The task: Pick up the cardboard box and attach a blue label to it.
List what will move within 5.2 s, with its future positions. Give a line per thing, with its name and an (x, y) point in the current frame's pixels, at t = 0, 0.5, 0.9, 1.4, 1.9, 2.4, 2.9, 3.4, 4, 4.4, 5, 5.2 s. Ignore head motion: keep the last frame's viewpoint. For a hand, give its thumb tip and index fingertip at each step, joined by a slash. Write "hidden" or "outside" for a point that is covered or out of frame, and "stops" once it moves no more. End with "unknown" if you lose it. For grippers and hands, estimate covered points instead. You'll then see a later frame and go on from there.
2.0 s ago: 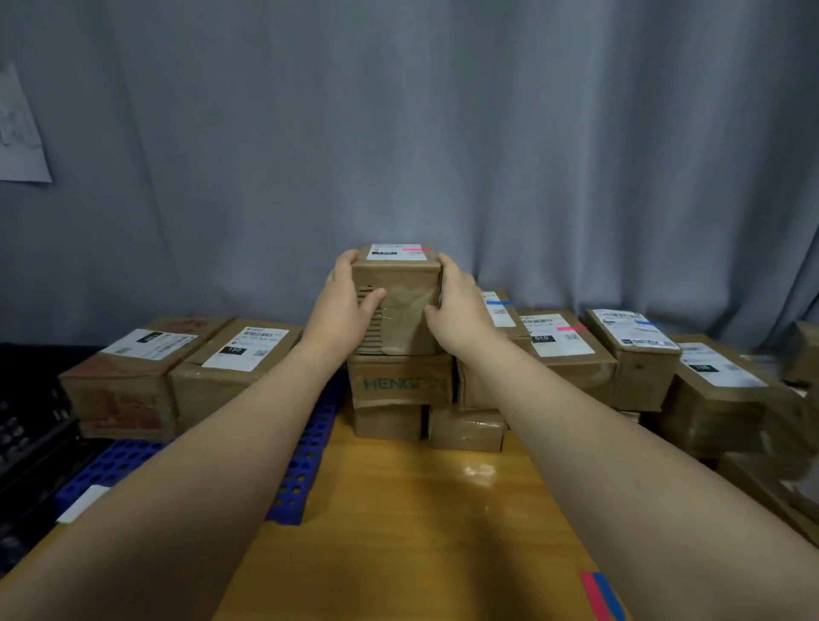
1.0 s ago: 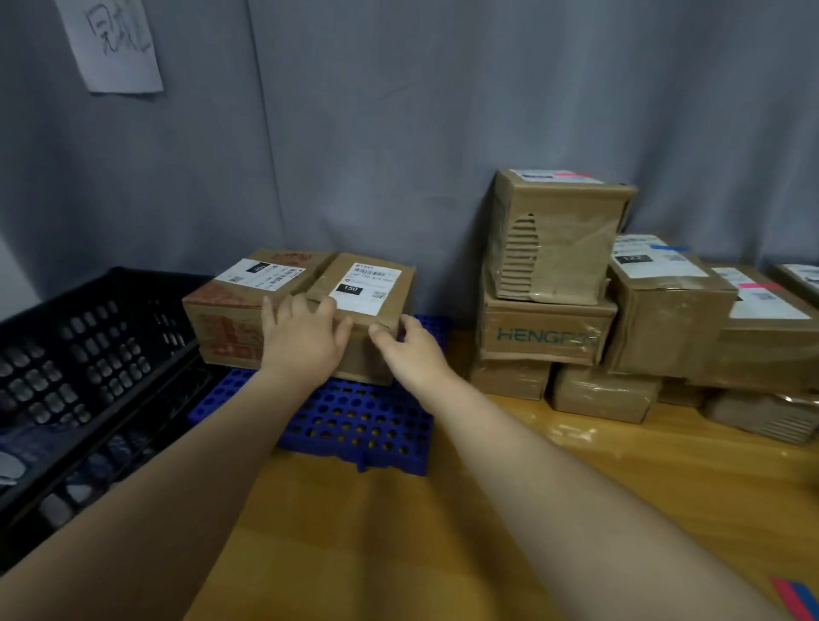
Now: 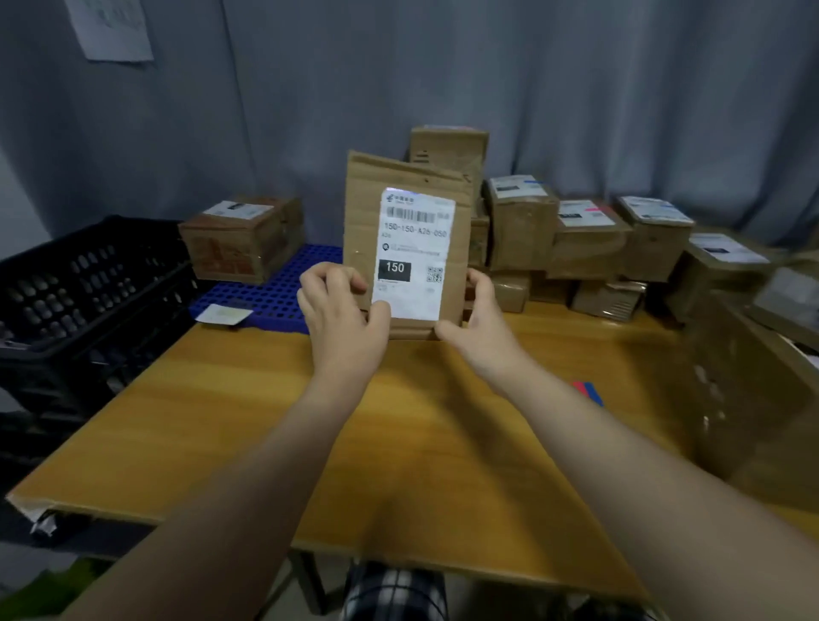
plain cardboard box with 150 label: (408, 246) (532, 323) (538, 351) (541, 355) (546, 366) stops
pad of pink and blue sticky labels: (590, 393) (590, 393) (590, 393) (582, 399) (544, 295) (532, 307) (532, 311) (535, 305) (549, 313) (559, 313) (603, 370) (587, 402)
left hand: (374, 305)/(361, 290) (508, 353)/(484, 311) (505, 327)/(491, 301) (496, 326)/(484, 304) (525, 300)/(519, 281) (538, 320)/(531, 295) (530, 310)/(528, 305) (541, 316)/(536, 317) (535, 296)/(533, 306) (562, 312)/(555, 311) (540, 299)/(539, 305) (543, 289)/(542, 298)
right hand: (428, 324)/(455, 272) (554, 374)/(577, 327) (598, 354)/(592, 358) (587, 409)/(606, 396) (553, 305)/(542, 299) (545, 316)/(531, 312) (542, 322)/(527, 312) (544, 304)/(531, 315) (551, 308)/(550, 318) (555, 308)/(556, 316) (613, 364)/(607, 369) (610, 346)/(633, 327)

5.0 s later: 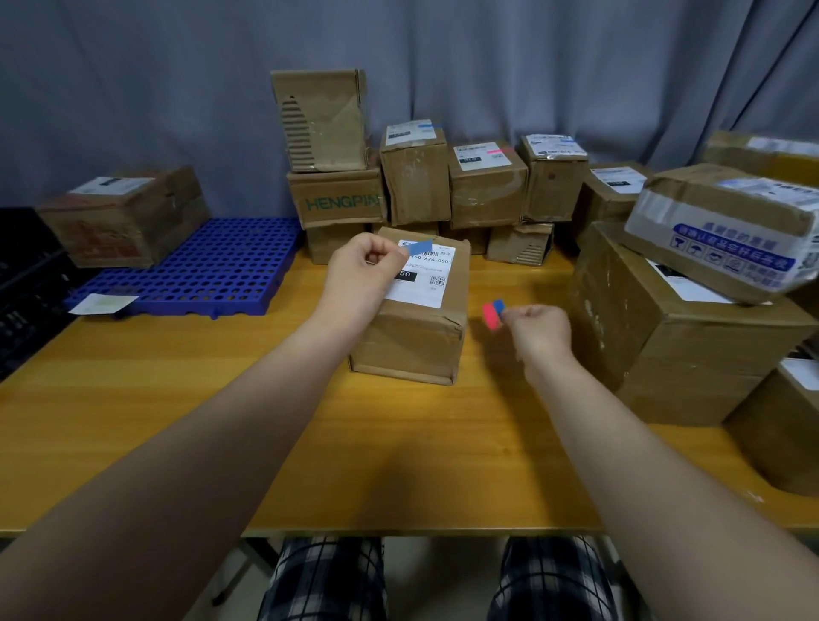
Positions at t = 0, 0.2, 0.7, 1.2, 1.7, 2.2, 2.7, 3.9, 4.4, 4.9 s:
plain cardboard box with 150 label: (412, 309) (412, 309) (412, 309) (411, 308) (408, 289) (406, 290) (405, 288) (404, 287) (384, 306) (344, 282)
pad of pink and blue sticky labels: (494, 314) (486, 348) stops
blue sticky label: (417, 248) (416, 240) (422, 232) (466, 231) (443, 256) (455, 253) (437, 267) (443, 267) (366, 241) (366, 241)
left hand: (406, 246)/(405, 253) (406, 236)/(403, 245) (404, 227)/(403, 233) (434, 279)/(418, 245) (434, 301)/(405, 246) (433, 309)/(403, 256) (428, 316)/(401, 261) (430, 319)/(410, 268) (372, 307)/(352, 272) (323, 258)/(300, 243)
right hand: (505, 307)/(499, 312) (496, 289)/(520, 268) (410, 240)/(417, 224) (455, 227)/(470, 228) (445, 254)/(452, 256) (447, 261)/(454, 261) (448, 258)/(446, 273) (464, 261)/(478, 252) (406, 290)/(435, 276) (364, 253)/(371, 243)

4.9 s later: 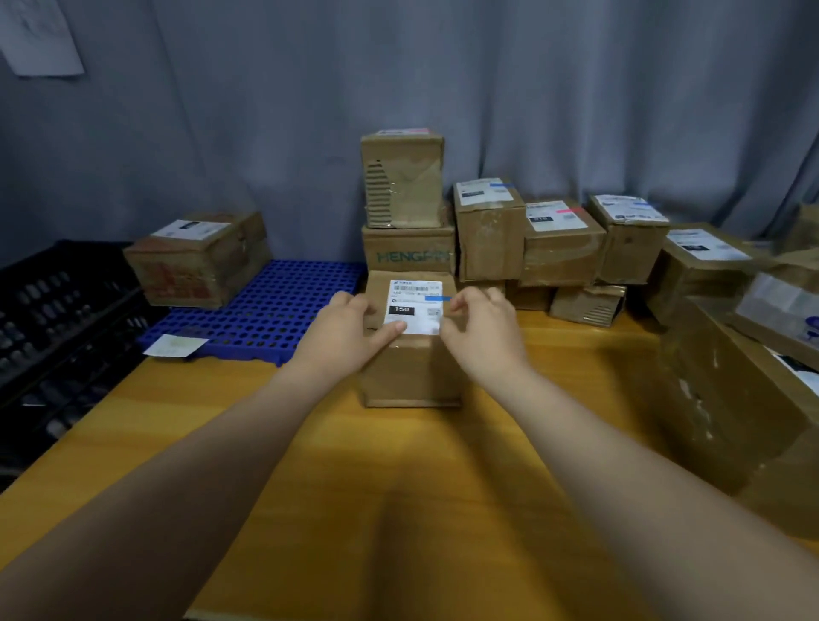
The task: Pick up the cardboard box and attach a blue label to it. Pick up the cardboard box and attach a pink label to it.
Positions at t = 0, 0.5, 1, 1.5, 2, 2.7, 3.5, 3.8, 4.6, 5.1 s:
plain cardboard box with 150 label: (411, 338) (430, 406) stops
cardboard box with red print: (198, 259) (193, 250) (196, 256) (201, 180) (359, 121) (519, 285) (483, 407) (462, 443) (454, 446) (454, 446)
pad of pink and blue sticky labels: (560, 419) (560, 419) (560, 419) (560, 419) (560, 419) (560, 419) (560, 419) (560, 419) (541, 329) (488, 342)
left hand: (403, 320)/(376, 300) (202, 249)/(172, 232) (175, 242)/(135, 252) (189, 233)/(149, 213) (390, 244)/(306, 162) (454, 297)/(351, 254) (437, 392)/(367, 348) (439, 380)/(439, 364) (463, 360)/(459, 368) (495, 376)/(486, 348)
right hand: (444, 316)/(449, 305) (270, 256)/(270, 261) (240, 257)/(252, 256) (248, 232)/(269, 218) (413, 195)/(457, 156) (608, 314)/(650, 283) (553, 350)/(581, 341) (540, 371)/(529, 385) (541, 344)/(556, 327) (508, 347)/(500, 348)

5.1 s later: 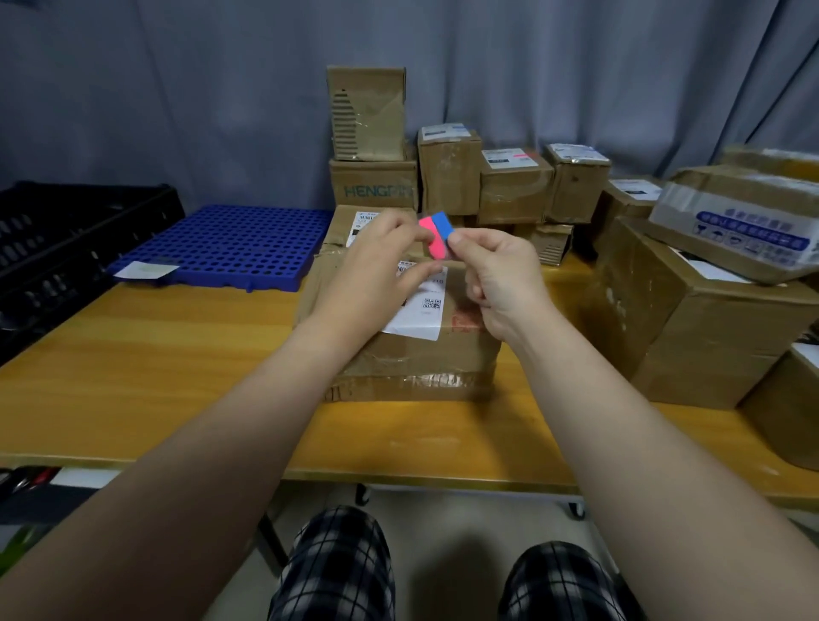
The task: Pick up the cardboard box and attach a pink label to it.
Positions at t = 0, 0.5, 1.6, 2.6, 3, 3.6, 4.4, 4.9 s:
pad of pink and blue sticky labels: (436, 236) (433, 240) (428, 247) (431, 248) (430, 233) (459, 234) (510, 325) (510, 325)
pink sticky label: hidden hidden hidden hidden hidden (425, 238) (458, 248) (421, 241)
left hand: (439, 258)/(433, 237) (431, 253)/(429, 242) (414, 249)/(415, 261) (424, 241)/(425, 239) (423, 234)/(418, 246) (408, 227)/(415, 244) (443, 231)/(438, 251) (415, 227)/(421, 241)
right hand: (452, 236)/(445, 235) (442, 245)/(439, 244) (429, 251)/(433, 248) (429, 264)/(429, 250) (442, 244)/(433, 235) (468, 248)/(468, 239) (460, 250)/(464, 229) (425, 238)/(429, 240)

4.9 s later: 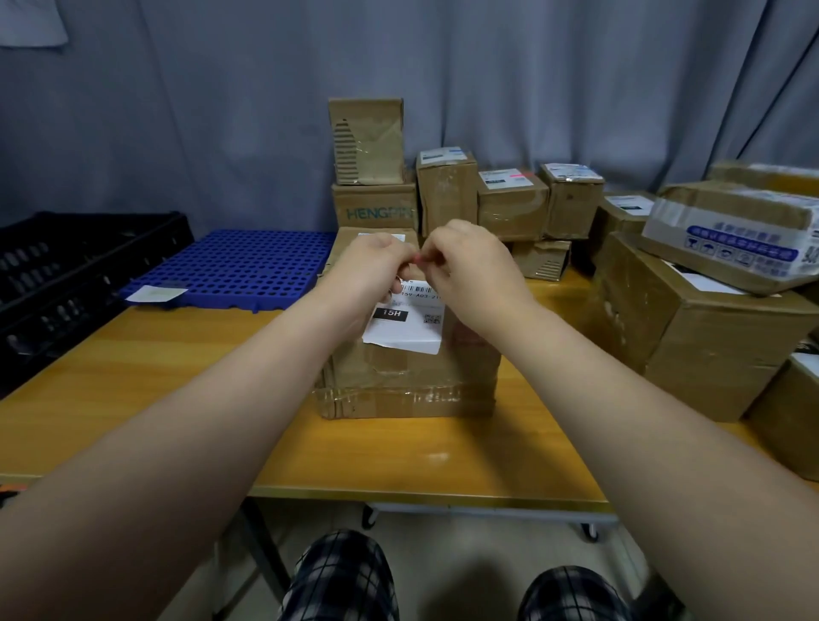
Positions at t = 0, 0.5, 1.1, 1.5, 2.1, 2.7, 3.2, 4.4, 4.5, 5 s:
cardboard box with red print: (407, 343) (405, 343) (396, 336) (385, 337) (384, 334) (385, 336) (389, 175) (367, 212) stops
small cardboard box with blue-printed tape: (732, 236) (732, 236) (732, 236) (732, 236) (732, 236) (732, 236) (732, 236) (735, 231) (746, 228) (596, 137)
pink sticky label: (418, 260) (453, 281) (446, 315) (442, 312) (437, 312) (412, 170) stops
left hand: (413, 247)/(419, 260) (421, 303)/(405, 264) (429, 330)/(405, 266) (427, 299)/(395, 258) (419, 308)/(386, 265) (352, 310)/(310, 278) (346, 152)/(322, 138) (650, 202)/(624, 201) (659, 207)/(632, 209) (551, 175)/(517, 111)
right hand: (422, 257)/(426, 259) (453, 284)/(461, 284) (451, 319)/(469, 325) (448, 315)/(452, 326) (434, 313)/(447, 322) (471, 308)/(480, 308) (422, 165)/(468, 119) (696, 210)/(753, 173) (709, 215)/(743, 181) (555, 202)/(629, 99)

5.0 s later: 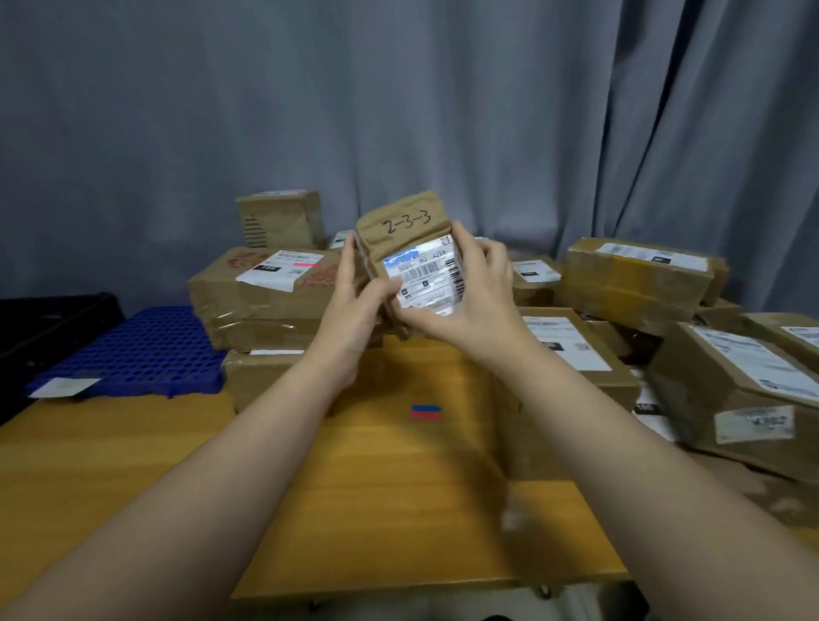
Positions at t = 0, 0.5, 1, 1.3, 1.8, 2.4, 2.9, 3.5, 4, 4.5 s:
small cardboard box with blue-printed tape: (412, 262) (361, 348) (345, 452) (343, 452) (333, 471) stops
pad of pink and blue sticky labels: (426, 412) (426, 412) (426, 412) (431, 426) (426, 398) (370, 380) (365, 386) (367, 394) (380, 386) (425, 438)
left hand: (399, 282)/(368, 229) (349, 328)/(337, 280) (330, 406)/(323, 387) (329, 410)/(324, 402) (335, 392)/(331, 376) (365, 406)/(361, 378) (362, 399)/(365, 380) (362, 403)/(357, 407) (354, 390)/(352, 399) (341, 385)/(345, 393)
right hand: (397, 309)/(454, 220) (386, 337)/(412, 294) (425, 413)/(434, 395) (440, 422)/(443, 415) (412, 401)/(427, 402) (376, 390)/(376, 375) (370, 396)/(367, 384) (375, 395)/(371, 387) (381, 390)/(380, 384) (428, 407)/(450, 383)

